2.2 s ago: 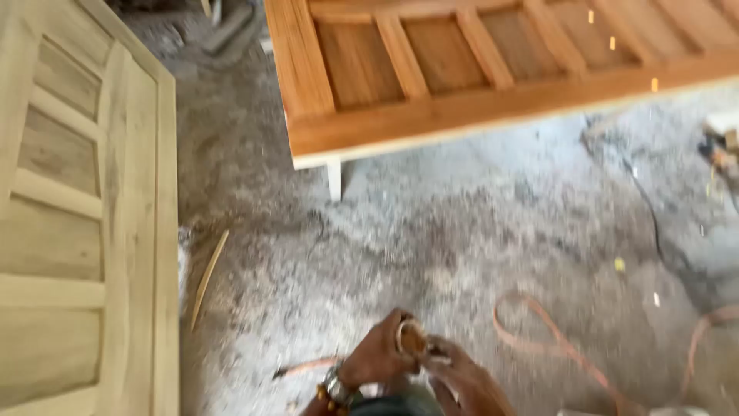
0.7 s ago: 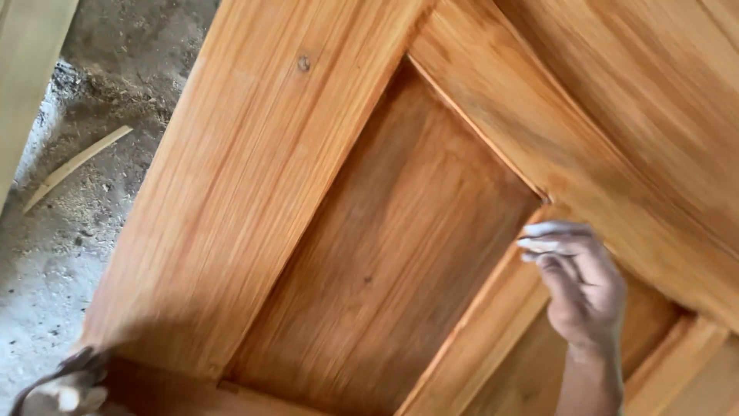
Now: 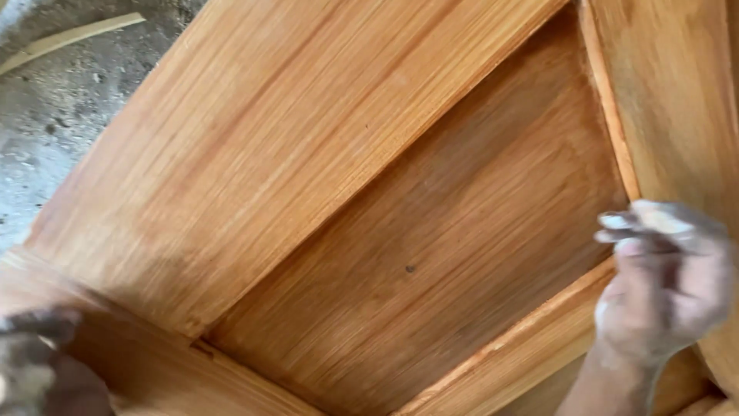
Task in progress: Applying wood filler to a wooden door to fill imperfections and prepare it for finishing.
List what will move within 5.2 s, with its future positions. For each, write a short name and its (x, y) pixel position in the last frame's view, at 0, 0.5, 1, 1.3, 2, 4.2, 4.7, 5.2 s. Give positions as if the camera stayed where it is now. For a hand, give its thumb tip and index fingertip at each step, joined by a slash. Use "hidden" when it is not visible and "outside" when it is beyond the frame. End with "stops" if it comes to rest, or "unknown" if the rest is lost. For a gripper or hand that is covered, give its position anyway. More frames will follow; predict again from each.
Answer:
right hand: (633, 242)/(662, 217) (479, 278)/(449, 243) (444, 306)/(417, 272) (442, 314)/(405, 280) (413, 376)/(412, 348) (479, 375)/(454, 339) (463, 385)/(430, 349) (477, 373)/(447, 324)

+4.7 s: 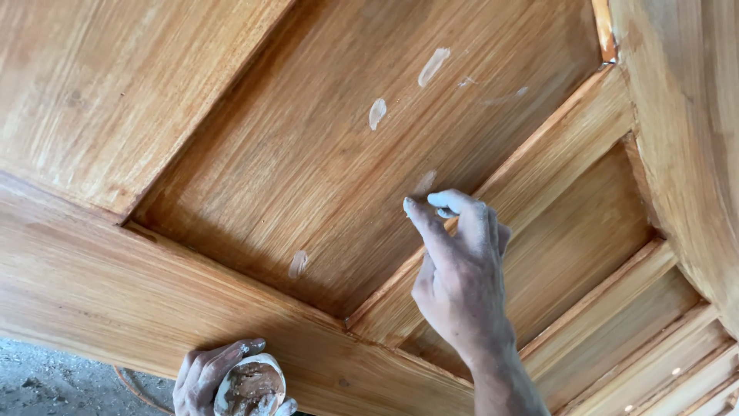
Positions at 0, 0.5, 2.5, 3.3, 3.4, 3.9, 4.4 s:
small white cup of wood filler: hidden (254, 393) (189, 63) (417, 405) (421, 413) outside outside
right hand: (449, 237)/(414, 195) (462, 220)/(429, 162) (580, 115)/(573, 70) outside outside outside outside

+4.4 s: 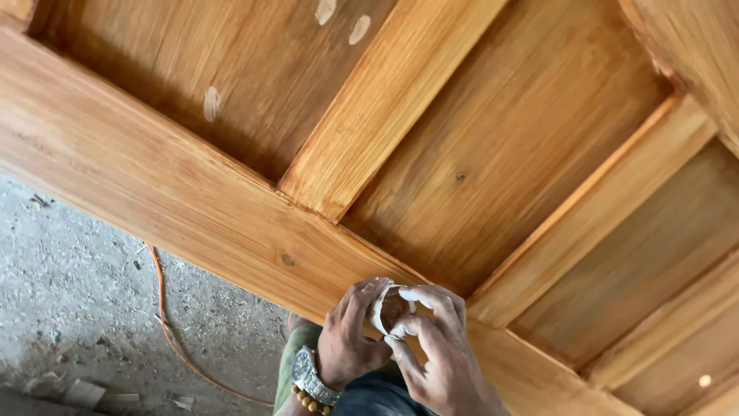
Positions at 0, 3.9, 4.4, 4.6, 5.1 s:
small white cup of wood filler: (393, 310) hidden hidden hidden (300, 300)
right hand: (390, 334)/(397, 332) (650, 122)/(642, 90) (538, 222)/(546, 184) (524, 233)/(533, 186) (533, 239)/(528, 204)

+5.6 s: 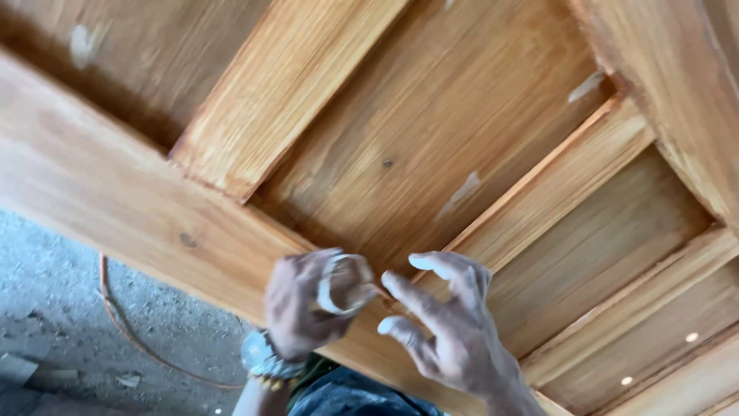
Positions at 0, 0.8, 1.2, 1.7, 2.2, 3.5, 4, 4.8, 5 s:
small white cup of wood filler: (345, 284) (364, 350) (335, 355) (325, 366) (350, 361) (352, 355) (353, 356) (350, 361) (349, 362)
left hand: (360, 302)/(344, 258) (369, 378)/(350, 322) (362, 364)/(319, 328) (358, 371)/(304, 345) (379, 375)/(334, 337) (385, 361)/(334, 335) (385, 364)/(336, 337) (377, 378)/(332, 341) (375, 379)/(331, 342)
right hand: (384, 326)/(388, 280) (355, 374)/(367, 371) (390, 309)/(381, 283) (402, 288)/(364, 272) (411, 302)/(374, 294) (425, 280)/(380, 275) (412, 291)/(375, 286) (417, 318)/(419, 271) (400, 317)/(403, 268)

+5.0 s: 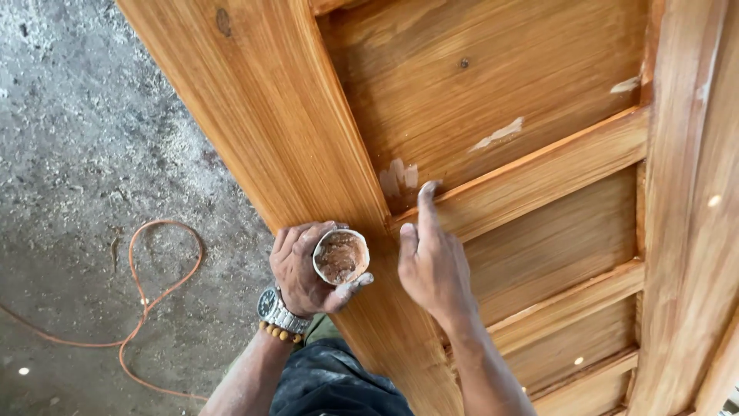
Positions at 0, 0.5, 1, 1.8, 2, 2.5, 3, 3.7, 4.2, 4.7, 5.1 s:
small white cup of wood filler: (342, 257) (340, 257) (342, 257) (345, 257) (342, 255) (407, 246) (396, 249) (421, 349) (293, 264) (391, 286) (371, 302)
left hand: (365, 282)/(329, 228) (365, 281)/(330, 228) (364, 280)/(331, 229) (371, 274)/(333, 226) (369, 273)/(333, 224) (426, 266)/(404, 217) (399, 270)/(386, 221) (423, 368)/(415, 321) (320, 279)/(298, 279) (412, 261)/(385, 230) (385, 309)/(364, 286)
right hand: (409, 228)/(426, 183) (415, 222)/(416, 186) (423, 213)/(440, 172) (484, 142)/(516, 105) (506, 140)/(514, 111) (521, 209)/(538, 175) (410, 272)/(413, 261) (436, 388)/(454, 386) (623, 323)/(617, 309) (582, 323)/(574, 311) (502, 355)/(493, 329)

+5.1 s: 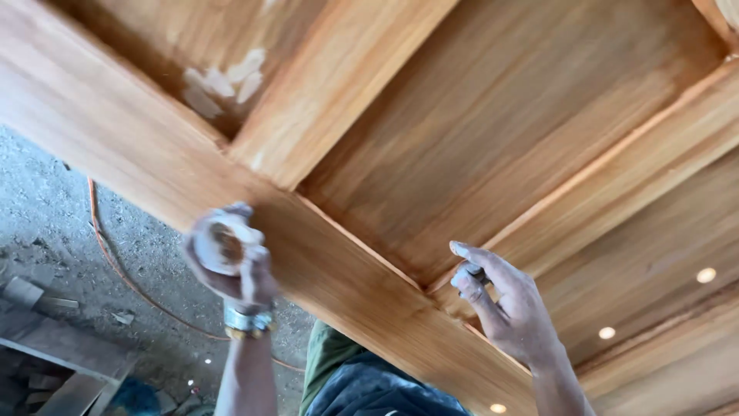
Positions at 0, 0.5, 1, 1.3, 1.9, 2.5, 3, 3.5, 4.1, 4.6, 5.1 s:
small white cup of wood filler: (225, 243) (307, 298) (305, 295) (304, 289) (307, 305) (318, 284) (291, 177) (286, 171) (292, 185) (290, 201) (286, 196)
left hand: (255, 248)/(209, 227) (337, 302)/(297, 269) (334, 296)/(295, 269) (331, 298)/(293, 266) (342, 310)/(296, 279) (344, 301)/(311, 250) (310, 223)/(302, 142) (300, 214)/(306, 137) (303, 231)/(313, 155) (303, 244)/(313, 167) (298, 244)/(305, 164)
right hand: (464, 280)/(455, 248) (443, 186)/(447, 150) (702, 36)/(705, 2) (557, 169)/(549, 156) (490, 254)/(482, 231) (459, 301)/(481, 267) (460, 246)/(503, 235) (468, 256)/(499, 240) (438, 288)/(466, 265) (435, 292)/(459, 271) (440, 285)/(463, 264)

